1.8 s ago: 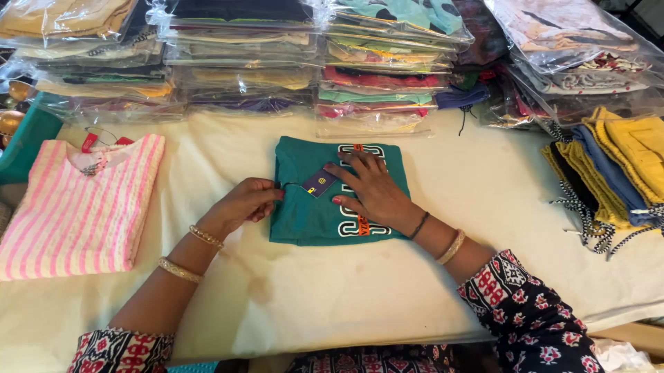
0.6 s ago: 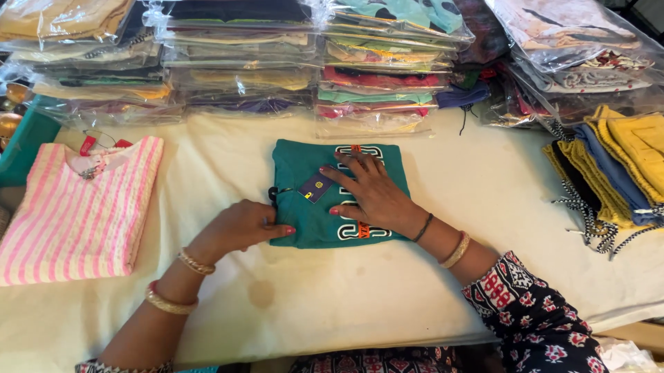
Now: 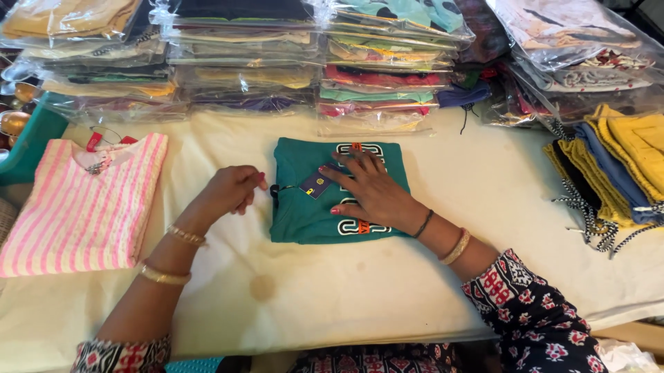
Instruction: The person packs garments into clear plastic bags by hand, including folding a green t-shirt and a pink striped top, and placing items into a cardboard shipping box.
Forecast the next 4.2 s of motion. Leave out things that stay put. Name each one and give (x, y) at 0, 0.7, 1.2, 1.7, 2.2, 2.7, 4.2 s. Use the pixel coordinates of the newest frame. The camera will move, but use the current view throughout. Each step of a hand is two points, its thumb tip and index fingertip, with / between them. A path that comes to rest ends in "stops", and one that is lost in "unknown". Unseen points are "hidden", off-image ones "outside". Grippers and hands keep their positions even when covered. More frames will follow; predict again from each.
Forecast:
teal green SQUAD t-shirt: (338, 191) (341, 188) (341, 190) (347, 190) (345, 193) (344, 187) (311, 174)
left hand: (259, 175)/(260, 192) (280, 161)/(279, 150) (336, 165)/(327, 139) (314, 168)/(310, 141) (348, 237)/(358, 191) (341, 267)/(352, 220) (238, 159)/(226, 121)
right hand: (332, 213)/(322, 170) (330, 213)/(321, 172) (329, 221)/(331, 175) (382, 154)/(378, 139) (353, 191)/(350, 153) (382, 157)/(381, 137) (372, 162)/(370, 126)

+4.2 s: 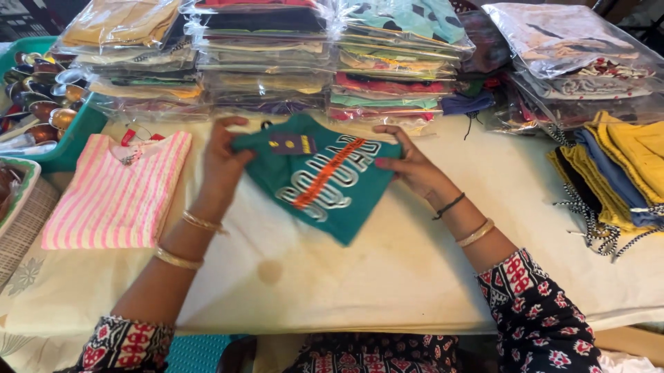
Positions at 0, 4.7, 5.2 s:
teal green SQUAD t-shirt: (320, 174) (309, 164) (303, 156)
right hand: (376, 165)/(375, 131) outside/(601, 352) outside

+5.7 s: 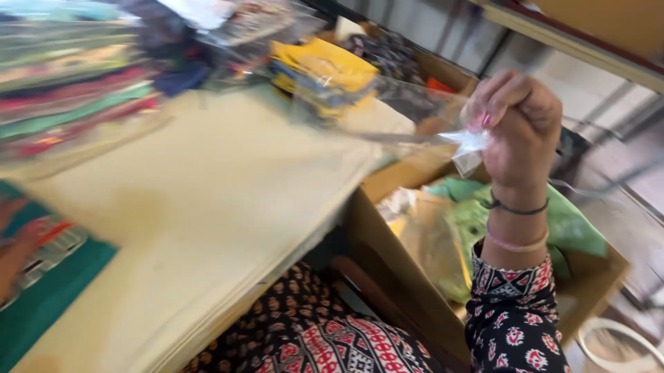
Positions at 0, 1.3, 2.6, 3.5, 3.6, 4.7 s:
teal green SQUAD t-shirt: (41, 264) (50, 276) (100, 179) (201, 209) (198, 213) (226, 186)
clear plastic bag: (384, 122) (151, 221) (136, 189) stops
left hand: (42, 233)/(32, 207) outside (14, 128)/outside (164, 252)/(191, 218) (172, 256)/(194, 226) (175, 201)/(178, 196)
right hand: (487, 103)/(494, 119) (121, 178)/(113, 164) (103, 218)/(113, 133) (184, 176)/(175, 148) (184, 190)/(166, 154) (196, 218)/(194, 172)

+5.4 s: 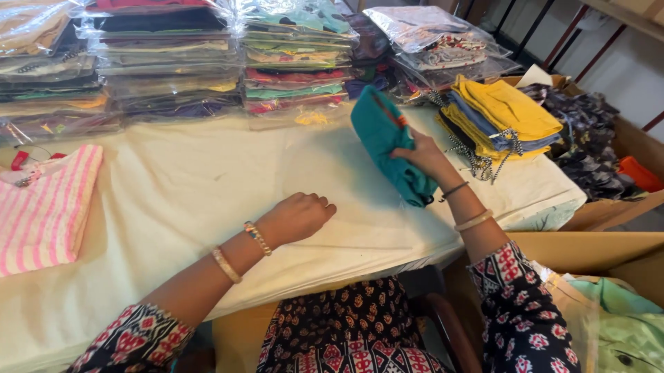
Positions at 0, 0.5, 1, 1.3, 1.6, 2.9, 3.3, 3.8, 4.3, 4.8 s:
teal green SQUAD t-shirt: (392, 145) (429, 192) (409, 222) (407, 233) (414, 231) (349, 181) (324, 171) (324, 171) (307, 162) (303, 183)
clear plastic bag: (334, 176) (316, 157) (286, 150) (273, 161) (271, 172) (283, 159) (263, 155) (280, 163) (288, 159) (296, 182)
left hand: (322, 217)/(322, 214) (368, 181)/(365, 179) (366, 157)/(359, 157) (351, 145)/(346, 144) (353, 184)/(355, 184) (379, 208)/(382, 196) (362, 188)/(361, 172) (360, 187)/(365, 158) (361, 187)/(365, 165) (379, 215)/(387, 186)
right hand: (392, 159)/(401, 131) (434, 205)/(434, 164) (407, 240)/(394, 203) (410, 252)/(388, 211) (422, 250)/(401, 213) (359, 201)/(358, 181) (344, 178)/(337, 158) (358, 177)/(346, 154) (351, 199)/(338, 170) (333, 199)/(304, 178)

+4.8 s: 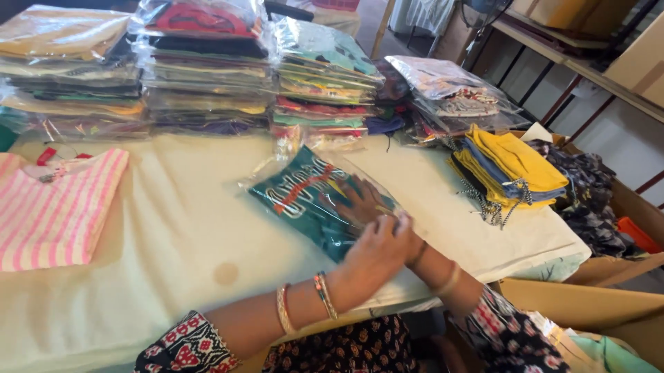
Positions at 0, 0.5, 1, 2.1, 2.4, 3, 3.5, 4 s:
teal green SQUAD t-shirt: (322, 202) (317, 200) (314, 192) (341, 190) (341, 190) (355, 201) (346, 209) (346, 202)
clear plastic bag: (320, 202) (320, 208) (326, 207) (364, 215) (364, 215) (361, 230) (356, 237) (356, 230)
left hand: (395, 242)/(406, 214) (389, 252)/(402, 225) (390, 275)/(407, 245) (353, 305)/(360, 272) (341, 265)/(329, 244) (296, 230)/(302, 225) (354, 209)/(361, 182) (358, 210)/(374, 194)
right hand: (347, 220)/(322, 197) (353, 213)/(341, 180) (341, 247)/(322, 217) (448, 244)/(445, 244) (438, 187)/(434, 184) (427, 234)/(416, 221) (366, 169)/(351, 160) (357, 173)/(342, 156)

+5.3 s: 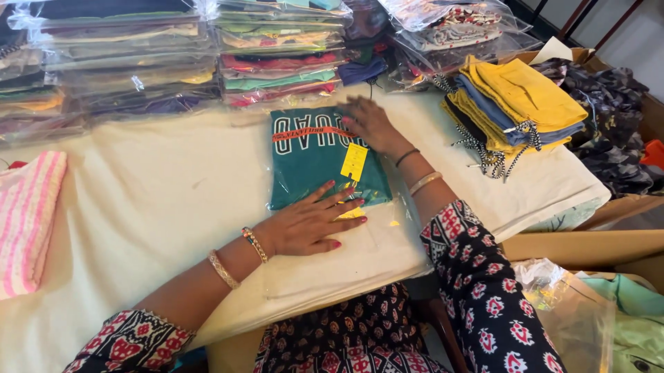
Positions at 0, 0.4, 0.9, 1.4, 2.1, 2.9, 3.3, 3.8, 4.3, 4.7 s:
teal green SQUAD t-shirt: (327, 157) (327, 158) (327, 158) (327, 158) (327, 168) (332, 166) (334, 116) (336, 189) (331, 193) (339, 192)
clear plastic bag: (334, 186) (330, 183) (328, 184) (337, 192) (331, 201) (336, 201) (336, 123) (337, 193) (331, 194) (339, 192)
left hand: (339, 244)/(366, 220) (337, 255)/(363, 228) (339, 267)/(363, 231) (337, 213)/(342, 181) (303, 239)/(271, 185) (267, 214)/(269, 191) (263, 133)/(266, 116) (265, 273)/(282, 258) (356, 246)/(354, 200) (301, 232)/(271, 195)
right hand: (349, 121)/(343, 105) (363, 117)/(363, 92) (373, 206)/(360, 178) (391, 240)/(377, 224) (388, 225)/(396, 191) (411, 205)/(401, 191) (411, 132)/(405, 120) (428, 246)/(418, 237) (367, 216)/(369, 178) (395, 202)/(408, 167)

